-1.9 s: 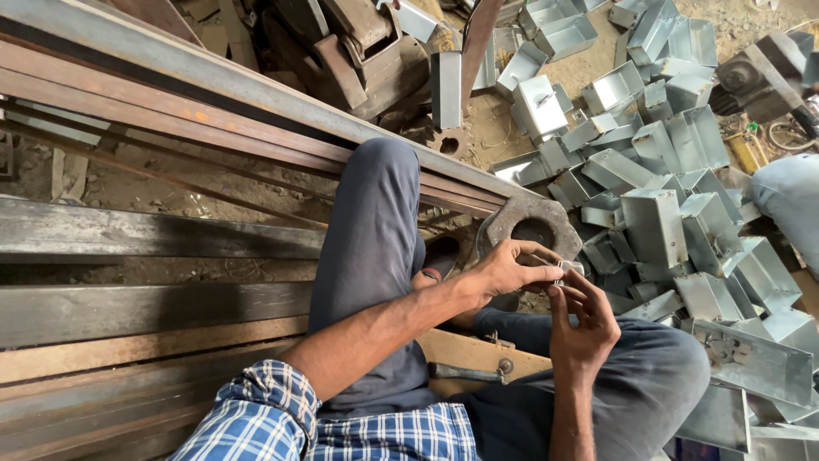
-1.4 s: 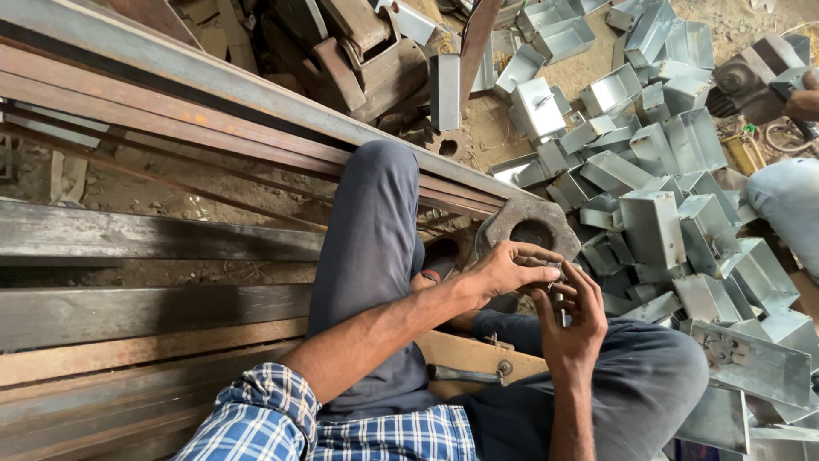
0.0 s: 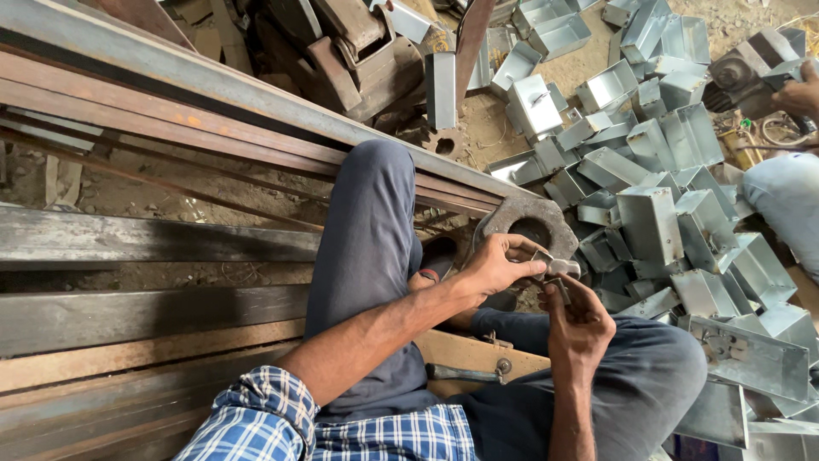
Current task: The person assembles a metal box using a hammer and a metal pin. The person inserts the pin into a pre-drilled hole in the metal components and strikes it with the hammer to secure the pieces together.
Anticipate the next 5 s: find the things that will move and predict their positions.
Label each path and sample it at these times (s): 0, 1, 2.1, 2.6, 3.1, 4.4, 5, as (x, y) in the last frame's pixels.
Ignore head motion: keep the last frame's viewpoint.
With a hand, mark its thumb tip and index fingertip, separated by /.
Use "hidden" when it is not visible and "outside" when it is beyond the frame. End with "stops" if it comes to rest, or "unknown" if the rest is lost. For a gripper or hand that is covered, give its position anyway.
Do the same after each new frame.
steel-handled hammer: (561, 284) (560, 280) (554, 277) (556, 288) (542, 274) (553, 239) (516, 248)
small metal tab with hole: (543, 266) (558, 285) (501, 234) (497, 225) stops
left hand: (544, 266)/(546, 256) (554, 281)/(546, 291) (500, 227)/(492, 229) (491, 217)/(484, 219) (459, 186)/(458, 195) (462, 212)/(473, 212) (480, 215)/(478, 225)
right hand: (551, 288)/(562, 272) (553, 290)/(563, 285) (552, 281)/(563, 265) (546, 305)/(578, 291) (531, 308)/(548, 285) (534, 272)/(559, 233) (506, 279)/(528, 239)

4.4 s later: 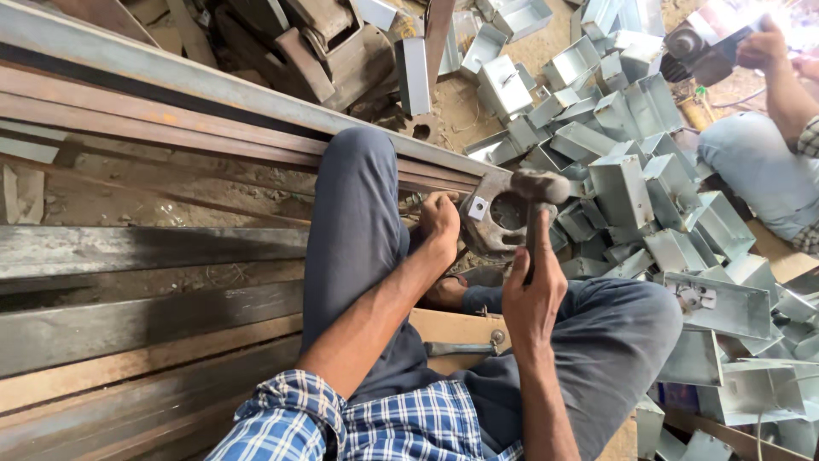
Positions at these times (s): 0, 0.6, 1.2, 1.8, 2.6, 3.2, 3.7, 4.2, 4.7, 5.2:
steel-handled hammer: (536, 215) (501, 228) (518, 243) (515, 258) (515, 258) (515, 258) (512, 238) (514, 233) (522, 244) (527, 244)
small metal tab with hole: (477, 207) (477, 207) (485, 197) (541, 240) (678, 199) hidden hidden hidden hidden hidden
small metal tab with hole: hidden hidden hidden hidden hidden (500, 202) (475, 186) (485, 206) (481, 206) (479, 199)
left hand: (445, 199)/(455, 198) (463, 200)/(462, 211) (488, 202)/(484, 196) (538, 244)/(541, 235) (491, 221)/(505, 206) (499, 209)/(499, 195) (485, 192)/(479, 182) (493, 211)/(486, 199) (493, 208)/(484, 196) (491, 205)/(469, 182)
right hand: (521, 250)/(541, 209) (494, 260)/(512, 219) (526, 251)/(532, 235) (547, 252)/(549, 240) (671, 216)/(655, 207) (568, 239)/(537, 244) (506, 249)/(512, 232) (507, 246)/(517, 235) (501, 267)/(523, 236) (514, 287)/(528, 238)

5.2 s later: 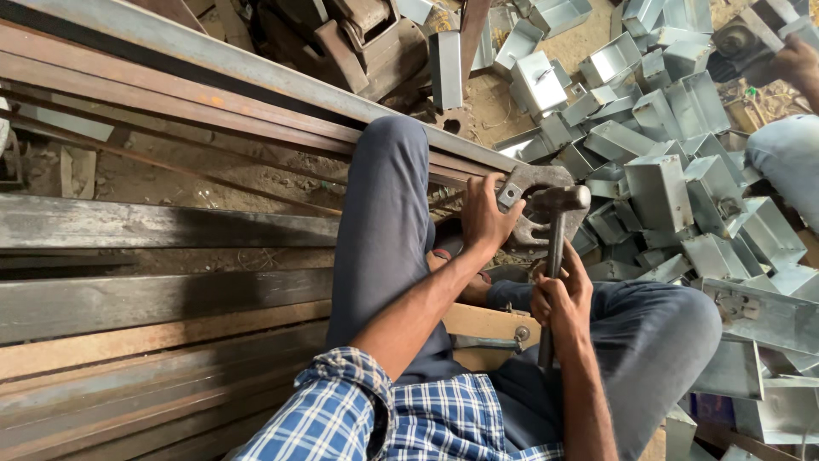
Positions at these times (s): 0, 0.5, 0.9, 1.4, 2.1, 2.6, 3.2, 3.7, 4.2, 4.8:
steel-handled hammer: (557, 241) (570, 239) (568, 238) (574, 233) (559, 222) (567, 222) (568, 222) (548, 208) (514, 214) (558, 239)
small metal tab with hole: (509, 195) (509, 195) (509, 195) (509, 195) (509, 195) (509, 195) (509, 195) (509, 195) (517, 187) (526, 177)
left hand: (521, 201)/(500, 177) (435, 207)/(469, 153) (255, 264)/(341, 285) (318, 211)/(347, 208) (501, 183)/(501, 173) (505, 193)/(499, 189) (506, 195)/(496, 184) (449, 197)/(460, 190) (468, 195)/(476, 188) (501, 183)/(496, 183)
right hand: (542, 283)/(559, 234) (556, 286)/(568, 229) (554, 285)/(564, 228) (551, 267)/(571, 228) (544, 255)/(576, 214) (547, 258)/(577, 218) (545, 254)/(576, 217) (533, 244)/(558, 204) (509, 249)/(528, 205) (562, 249)/(558, 228)

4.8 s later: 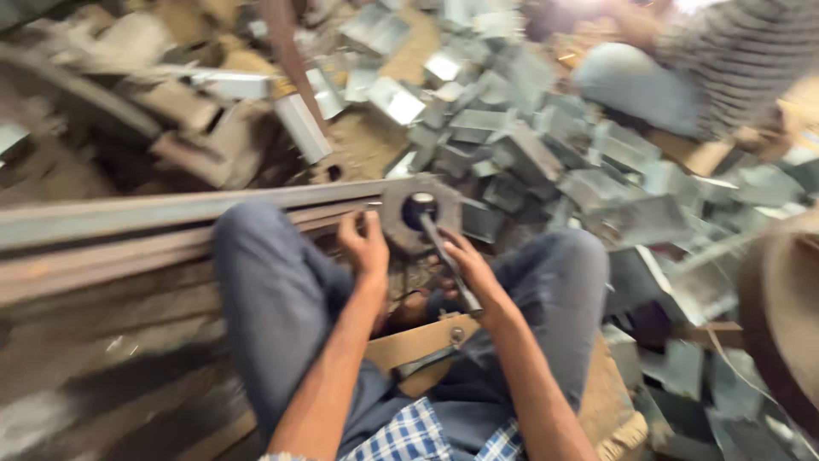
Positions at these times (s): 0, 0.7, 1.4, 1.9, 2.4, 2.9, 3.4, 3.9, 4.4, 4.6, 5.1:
steel-handled hammer: (438, 241) (427, 260) stops
hexagonal iron anvil block: (421, 213) (415, 219) (411, 224) (410, 225) (407, 229) (401, 226) (402, 225) (403, 225) (404, 218) (414, 215) (414, 215)
small metal tab with hole: (374, 205) (489, 217) (460, 210) (466, 214) (562, 142) hidden hidden hidden hidden hidden hidden
small metal tab with hole: hidden hidden hidden hidden hidden hidden hidden (604, 222) (573, 199) (508, 201) (432, 241)
left hand: (371, 211)/(368, 212) (403, 214)/(389, 198) (378, 227)/(364, 224) (377, 226)/(369, 219) (380, 228)/(368, 218) (375, 222)/(367, 218) (376, 222)/(367, 218) (377, 221)/(368, 218) (378, 218)/(360, 205) (410, 218)/(405, 192) (424, 253)/(421, 243)
right hand: (446, 247)/(439, 228) (473, 227)/(471, 222) (459, 215)/(463, 215) (468, 219)/(471, 217) (559, 166)/(537, 178) (510, 175)/(507, 167) (589, 228)/(603, 224) (593, 222)/(606, 219) (571, 200)/(577, 189) (511, 210)/(516, 203) (437, 251)/(437, 239)

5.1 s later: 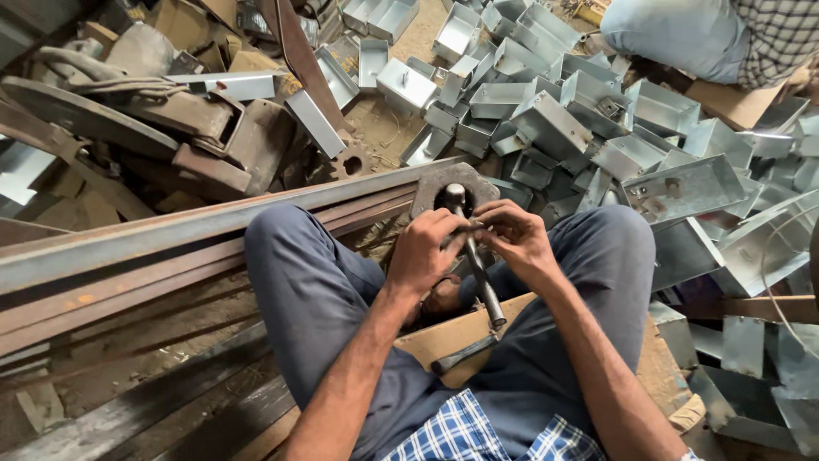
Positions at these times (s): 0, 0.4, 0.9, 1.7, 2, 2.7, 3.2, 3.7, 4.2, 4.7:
steel-handled hammer: (476, 259) (473, 247) (477, 235) (461, 236) (478, 211) (500, 178) stops
steel punch pin: (463, 353) (463, 353) (463, 353) (463, 353) (463, 353) (463, 353) (463, 353) (461, 349) (487, 284) (514, 241)
small metal tab with hole: (472, 224) (438, 208) (434, 211) (416, 194) (410, 187) (452, 216) (458, 227) stops
left hand: (465, 238)/(462, 227) (438, 216)/(431, 198) (436, 215)/(433, 204) (419, 200)/(414, 191) (415, 194)/(407, 185) (453, 219)/(446, 209) (460, 230)/(455, 225) (459, 230)/(456, 224) (467, 222)/(452, 222) (460, 225)/(460, 212)
right hand: (478, 234)/(477, 222) (473, 226)/(488, 215) (493, 249)/(476, 234) (475, 263)/(457, 240) (493, 229)/(495, 211) (521, 174)/(520, 164) (502, 254)/(504, 241) (489, 344)/(480, 327) (482, 300)/(486, 286) (506, 249)/(513, 233)

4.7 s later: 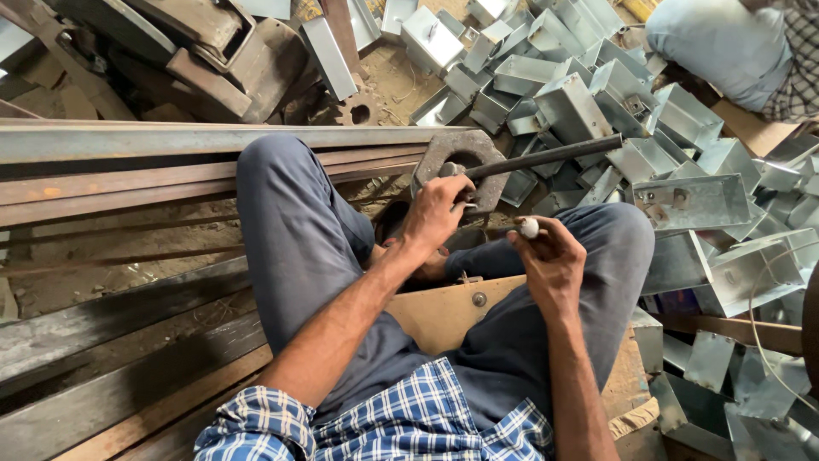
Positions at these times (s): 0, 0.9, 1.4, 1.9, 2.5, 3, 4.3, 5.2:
steel-handled hammer: (522, 161) (522, 161) (522, 161) (522, 161) (522, 161) (522, 161) (522, 161) (496, 177)
steel punch pin: (522, 228) (503, 179) (501, 184) (514, 188) (504, 191) stops
left hand: (466, 203)/(470, 190) (467, 196)/(460, 189) (464, 199)/(461, 192) (463, 206)/(460, 195) (463, 207)/(460, 194) (462, 206)/(460, 195) (466, 207)/(464, 195) (493, 207)/(496, 186)
right hand: (509, 236)/(519, 221) (522, 177)/(541, 147) (518, 183)/(536, 153) (533, 191)/(555, 163) (520, 192)/(539, 164) (519, 194)/(540, 166) (518, 195)/(537, 168) (523, 183)/(540, 179)

